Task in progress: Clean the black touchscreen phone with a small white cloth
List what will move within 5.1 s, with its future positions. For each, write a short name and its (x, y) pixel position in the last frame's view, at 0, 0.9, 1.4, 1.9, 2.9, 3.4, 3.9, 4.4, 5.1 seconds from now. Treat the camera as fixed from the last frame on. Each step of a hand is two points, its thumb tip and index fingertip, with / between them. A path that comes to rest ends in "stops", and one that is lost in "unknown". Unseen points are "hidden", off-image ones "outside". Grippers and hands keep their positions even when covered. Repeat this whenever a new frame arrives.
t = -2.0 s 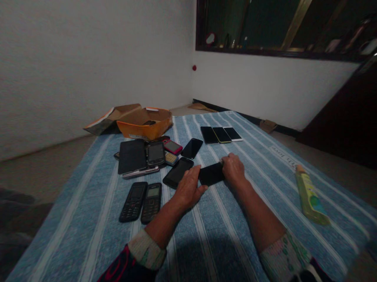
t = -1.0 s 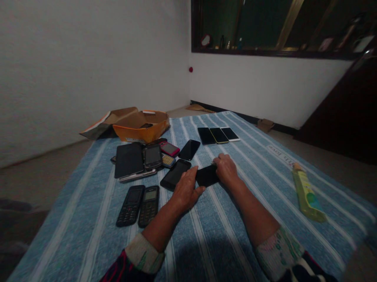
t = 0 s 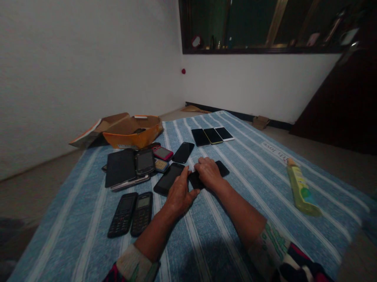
small white cloth: (194, 169) (224, 168) (222, 167) (212, 180) (192, 187) (192, 182) (194, 186) (197, 190) (200, 188)
left hand: (196, 190)/(189, 166) (197, 190)/(193, 170) (197, 191)/(192, 170) (197, 190)/(194, 170) (192, 195)/(193, 168) (196, 196)/(192, 167) stops
right hand: (198, 168)/(197, 171) (230, 170)/(225, 171) (226, 169)/(222, 169) (217, 181)/(215, 182) (194, 188)/(193, 187) (191, 180)/(191, 181) (189, 173)/(192, 176) (199, 192)/(201, 190) (200, 189)/(200, 189)

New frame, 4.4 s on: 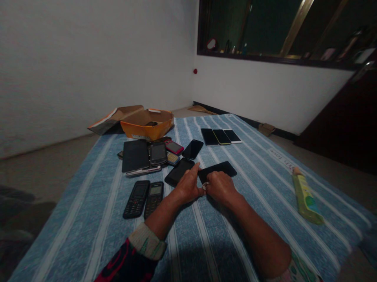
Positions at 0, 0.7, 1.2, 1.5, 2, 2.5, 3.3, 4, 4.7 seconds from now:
small white cloth: (205, 185) (208, 183) (231, 173) (217, 177) (214, 169) (218, 165) (200, 165) (201, 166) (212, 163)
left hand: (203, 192)/(201, 163) (203, 192)/(201, 163) (206, 185)/(202, 164) stops
right hand: (207, 186)/(208, 185) (208, 184)/(207, 184) (233, 171)/(232, 174) (221, 176)/(219, 178) (217, 171)/(215, 172) (221, 166)/(217, 167) (202, 171)/(198, 171) (204, 167)/(202, 169) (215, 162)/(212, 165)

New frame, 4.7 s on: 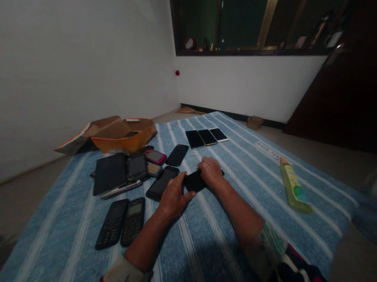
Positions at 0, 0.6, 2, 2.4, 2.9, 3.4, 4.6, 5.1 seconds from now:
black touchscreen phone: (199, 179) (212, 172) (203, 178) (204, 175) (206, 175) (212, 174) (205, 176) (203, 178)
small white cloth: (199, 168) (188, 173) (218, 175) (196, 186) (187, 191) (188, 186) (197, 193) (218, 176)
left hand: (192, 192)/(186, 172) (192, 192)/(188, 173) (193, 193)/(192, 178) (192, 194)/(191, 175) (189, 199)/(189, 172) (194, 197)/(187, 170) (196, 203)/(187, 170) (195, 194)/(187, 172)
right hand: (201, 167)/(200, 170) (195, 173)/(192, 175) (223, 178)/(219, 179) (199, 191)/(199, 191) (189, 194)/(189, 193) (190, 186)/(188, 185) (199, 196)/(198, 197) (222, 175)/(220, 178)

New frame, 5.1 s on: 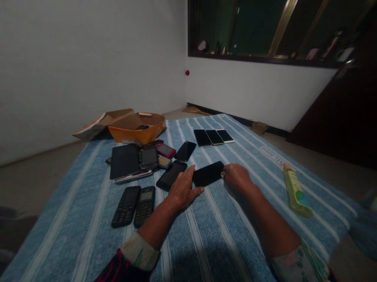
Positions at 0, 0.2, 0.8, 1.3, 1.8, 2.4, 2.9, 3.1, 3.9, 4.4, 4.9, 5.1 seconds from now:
black touchscreen phone: (209, 174) (208, 174) (205, 176) (216, 169) (209, 173) (209, 174) (212, 172) stops
small white cloth: (223, 174) (222, 172) (211, 166) (192, 165) (205, 163) (219, 160) (229, 169) (227, 169) (202, 186) (198, 189) stops
right hand: (227, 174)/(225, 176) (225, 172)/(223, 173) (214, 168)/(210, 169) (194, 170)/(192, 173) (201, 166)/(200, 169) (224, 163)/(220, 163) (235, 173)/(229, 173) (233, 173)/(227, 173) (206, 186)/(205, 188) (203, 191)/(200, 193) (200, 190)/(197, 192) (200, 188)/(198, 190)

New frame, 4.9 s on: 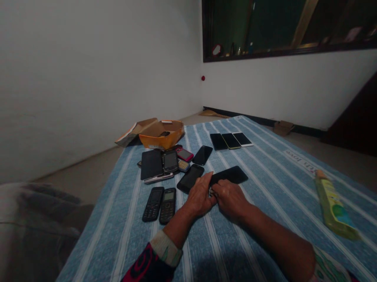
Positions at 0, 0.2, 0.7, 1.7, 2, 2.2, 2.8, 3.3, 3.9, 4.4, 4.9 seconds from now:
small white cloth: (213, 192) (213, 190) (211, 194) (212, 184) (212, 182) (212, 179) hidden hidden hidden hidden hidden
left hand: (216, 197)/(213, 173) (216, 197)/(213, 174) (216, 200)/(216, 179) (219, 208)/(213, 179) (217, 203)/(211, 179) (219, 203)/(211, 177) (214, 195)/(207, 175) (216, 201)/(207, 176) stops
right hand: (217, 192)/(214, 194) (217, 191)/(216, 192) (217, 196)/(215, 199) (223, 185)/(218, 188) (215, 192)/(206, 190) (213, 189)/(206, 187) (208, 184)/(203, 184) (212, 180)/(209, 182) stops

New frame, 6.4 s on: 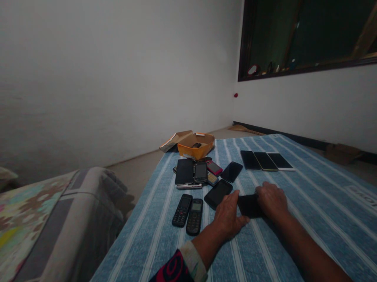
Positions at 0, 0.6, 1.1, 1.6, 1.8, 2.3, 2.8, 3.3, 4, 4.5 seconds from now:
black touchscreen phone: (253, 205) (261, 204) (271, 202) (253, 205) (261, 203) (251, 205) (252, 205) (250, 205) (259, 205) (272, 203)
right hand: (261, 193)/(258, 196) (250, 196)/(248, 198) (245, 197)/(241, 198) (263, 194)/(260, 195) (250, 196)/(246, 198) (261, 194)/(257, 196) (261, 194)/(257, 196) (258, 194)/(254, 197) (274, 192)/(271, 195) (245, 194)/(241, 196)

